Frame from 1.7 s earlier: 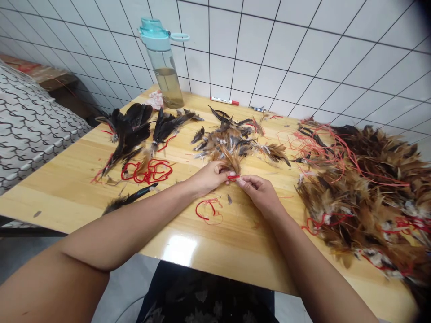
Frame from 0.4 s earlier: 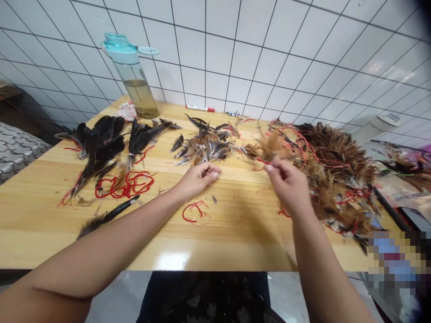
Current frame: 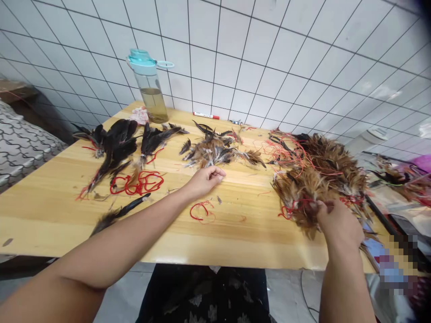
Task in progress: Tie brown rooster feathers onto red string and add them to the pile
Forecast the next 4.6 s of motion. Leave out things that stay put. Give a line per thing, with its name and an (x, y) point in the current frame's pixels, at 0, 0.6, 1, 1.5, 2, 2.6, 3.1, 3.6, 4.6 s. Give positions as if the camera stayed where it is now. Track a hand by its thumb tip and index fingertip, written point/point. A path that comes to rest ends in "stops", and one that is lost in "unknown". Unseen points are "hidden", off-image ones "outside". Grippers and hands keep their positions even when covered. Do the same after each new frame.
bunch of brown and dark feathers: hidden hidden hidden hidden hidden (222, 161) (230, 161) (229, 163) (235, 160)
left hand: (224, 178)/(225, 176) (203, 156)/(204, 159) (216, 162)/(215, 163) (207, 160)/(205, 164) (208, 162)/(209, 164) (227, 164)/(222, 166) (220, 158)/(217, 160) (236, 171)/(230, 179) (229, 164)/(221, 166)
right hand: (319, 202)/(323, 205) (240, 167)/(241, 174) (244, 173)/(242, 174) (237, 165)/(240, 180) (233, 168)/(232, 182) (226, 172)/(222, 171) (231, 167)/(230, 172) (231, 169)/(230, 173) (235, 166)/(233, 170)

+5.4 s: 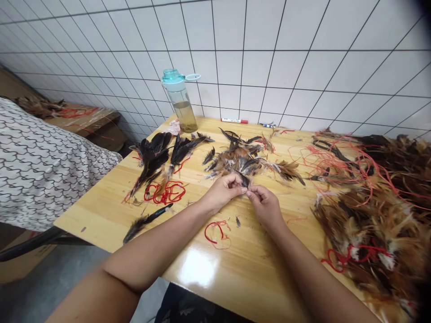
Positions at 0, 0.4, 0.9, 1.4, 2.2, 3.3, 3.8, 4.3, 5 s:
bunch of brown and dark feathers: (245, 181) (254, 177) (251, 179) (246, 181) (250, 180) (250, 180) (248, 180) (253, 178) (250, 179)
left hand: (251, 191)/(240, 188) (227, 169)/(226, 170) (232, 189)/(234, 190) (239, 185)/(237, 187) (238, 179)/(240, 177) (224, 188)/(227, 191) (228, 183)/(230, 186) (236, 194)/(239, 192) (238, 188)/(240, 189)

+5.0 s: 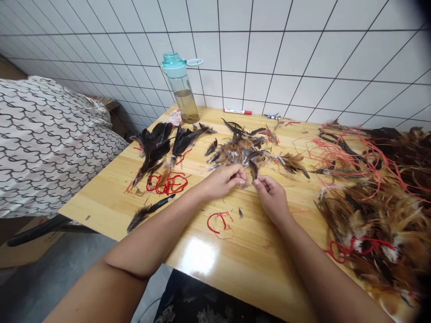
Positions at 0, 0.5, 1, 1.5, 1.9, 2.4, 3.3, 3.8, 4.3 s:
bunch of brown and dark feathers: (253, 170) (250, 173) (252, 175) (250, 175) (262, 166) (254, 171) (254, 177) (260, 167) (262, 166)
small dark feather: (211, 147) (211, 147) (211, 147) (211, 147) (211, 147) (211, 147) (211, 147) (212, 147) (237, 159)
left hand: (241, 180)/(243, 181) (240, 180)/(246, 176) (243, 183)/(248, 179) (244, 180)/(252, 166) (241, 169)/(237, 173) (253, 182)/(249, 183) (253, 182)/(250, 182) (204, 153)/(206, 151) (242, 167)/(233, 168)

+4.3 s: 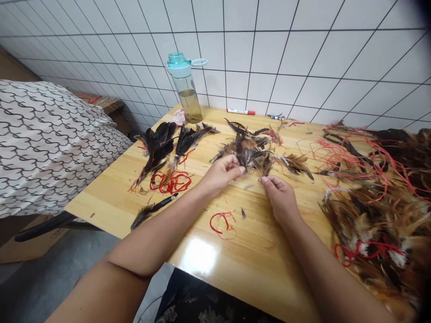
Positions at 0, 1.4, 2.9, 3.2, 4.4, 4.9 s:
bunch of brown and dark feathers: (265, 167) (259, 168) (255, 170) (254, 170) (261, 169) (262, 167)
left hand: (245, 167)/(236, 168) (211, 161)/(213, 163) (254, 181)/(247, 180) (253, 181)/(247, 180) (228, 161)/(231, 160) (215, 160)/(218, 162)
right hand: (261, 178)/(259, 182) (257, 180)/(260, 189) (256, 181)/(256, 187) (253, 183)/(255, 190) (256, 181)/(259, 190) (256, 179)/(261, 189)

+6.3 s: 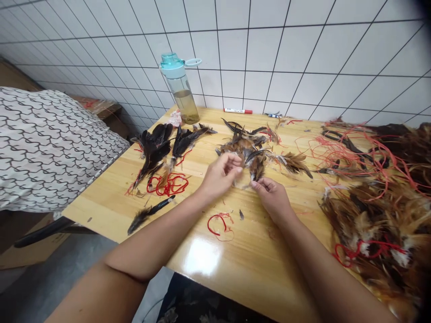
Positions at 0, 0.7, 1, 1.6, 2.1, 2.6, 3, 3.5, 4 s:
left hand: (240, 170)/(239, 164) (233, 180)/(223, 181) (235, 173)/(231, 175) (249, 180)/(244, 179) (233, 165)/(233, 164) (232, 172)/(233, 173) (240, 171)/(236, 172) (251, 182)/(245, 182) (233, 165)/(233, 166)

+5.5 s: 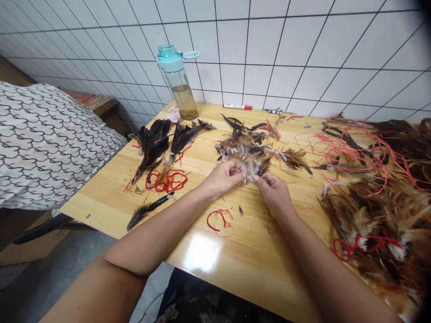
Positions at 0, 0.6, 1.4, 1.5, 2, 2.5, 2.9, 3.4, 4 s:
left hand: (249, 176)/(244, 174) (251, 178)/(245, 178) (232, 166)/(227, 164) (230, 166)/(229, 166) (231, 167)/(234, 169) (240, 170)/(243, 172) (251, 172)/(245, 169) (253, 178)/(248, 176) (251, 183)/(246, 182)
right hand: (254, 176)/(258, 186) (248, 181)/(253, 188) (257, 174)/(265, 185) (257, 174)/(265, 184) (257, 173)/(265, 185) (257, 174)/(267, 186) (253, 177)/(259, 187) (248, 181)/(253, 188) (251, 185)/(250, 191)

